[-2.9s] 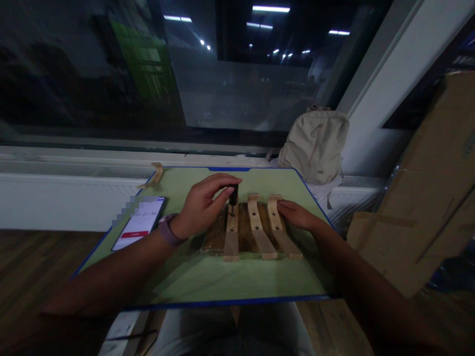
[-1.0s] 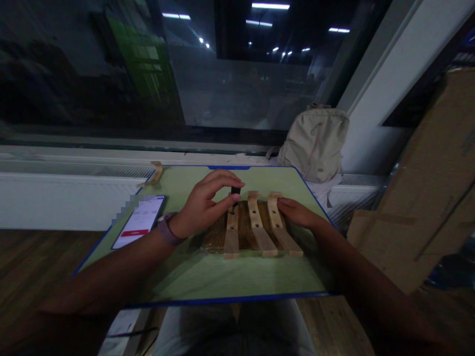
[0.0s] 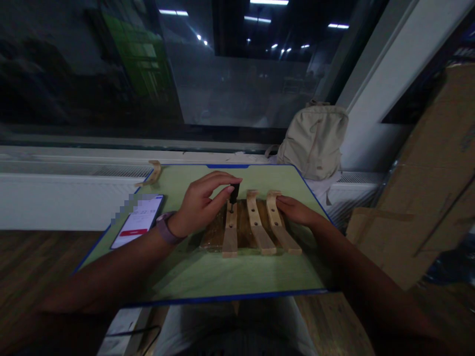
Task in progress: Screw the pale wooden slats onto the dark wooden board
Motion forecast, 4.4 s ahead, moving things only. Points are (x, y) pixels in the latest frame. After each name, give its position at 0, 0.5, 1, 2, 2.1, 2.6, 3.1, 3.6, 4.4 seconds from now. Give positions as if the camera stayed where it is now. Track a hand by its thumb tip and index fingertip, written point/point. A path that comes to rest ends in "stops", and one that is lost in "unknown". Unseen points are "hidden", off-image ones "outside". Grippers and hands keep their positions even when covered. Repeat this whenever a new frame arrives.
left hand: (234, 189)/(243, 181) (235, 190)/(243, 183) (233, 189)/(240, 180) (239, 196)/(241, 188) (237, 195)/(241, 187) (238, 194)/(241, 186) (239, 196)/(242, 187) (240, 199)/(241, 188) (235, 190)/(239, 185)

